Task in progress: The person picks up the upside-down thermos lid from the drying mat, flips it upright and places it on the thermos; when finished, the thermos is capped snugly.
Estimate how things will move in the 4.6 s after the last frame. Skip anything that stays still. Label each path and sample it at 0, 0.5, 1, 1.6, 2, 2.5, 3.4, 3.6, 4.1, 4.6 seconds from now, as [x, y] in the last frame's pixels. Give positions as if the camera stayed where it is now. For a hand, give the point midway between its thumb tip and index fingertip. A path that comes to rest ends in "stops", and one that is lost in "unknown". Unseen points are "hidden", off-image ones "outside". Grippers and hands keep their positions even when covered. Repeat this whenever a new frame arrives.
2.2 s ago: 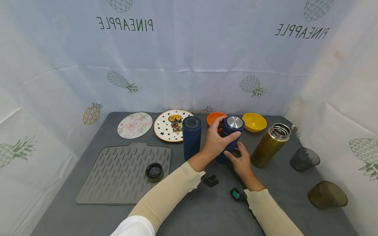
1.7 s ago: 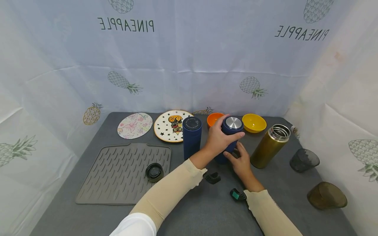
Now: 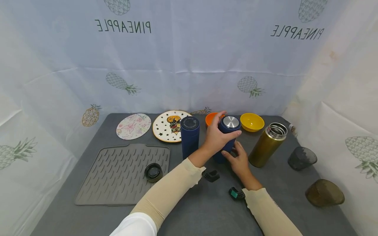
left hand: [234, 122] [230, 124] [228, 123] [231, 124] [228, 124] [231, 127] [228, 126] [228, 127] [225, 128] [222, 126]

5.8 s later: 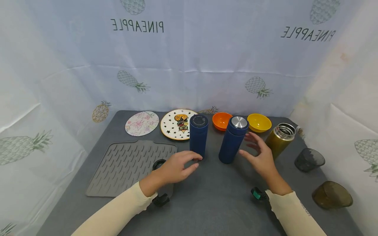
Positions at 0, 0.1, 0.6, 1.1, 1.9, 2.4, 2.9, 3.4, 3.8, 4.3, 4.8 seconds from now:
gold thermos lid with silver top: [160, 166] [160, 166] [161, 169] [161, 169] [162, 170] [178, 172] [215, 172] [235, 163] [249, 160] [277, 147] [289, 132]
left hand: [201, 164] [193, 167] [165, 177] [163, 173] [165, 171] [183, 175] [220, 176] [241, 166] [256, 164] [282, 151] [295, 133]
right hand: [246, 142] [248, 144] [273, 147] [301, 146] [277, 151] stops

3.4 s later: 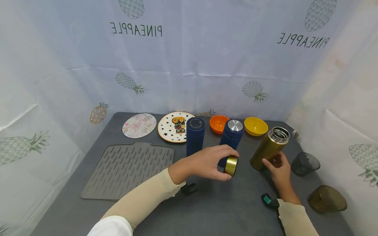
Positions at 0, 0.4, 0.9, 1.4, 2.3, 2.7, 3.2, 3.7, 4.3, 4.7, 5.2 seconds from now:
gold thermos lid with silver top: [230, 165] [243, 162] [271, 150] [283, 135] [283, 132] [283, 130] stops
left hand: [236, 169] [250, 166] [276, 153] [289, 136] [289, 132] stops

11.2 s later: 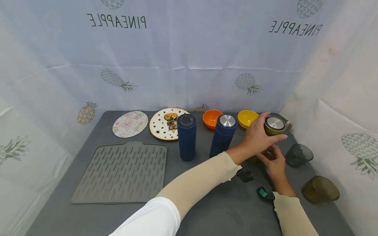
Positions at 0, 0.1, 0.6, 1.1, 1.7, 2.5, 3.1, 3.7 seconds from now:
left hand: [280, 124] [278, 123] [269, 124] [275, 126] [281, 125] [271, 127] [276, 127] [275, 127]

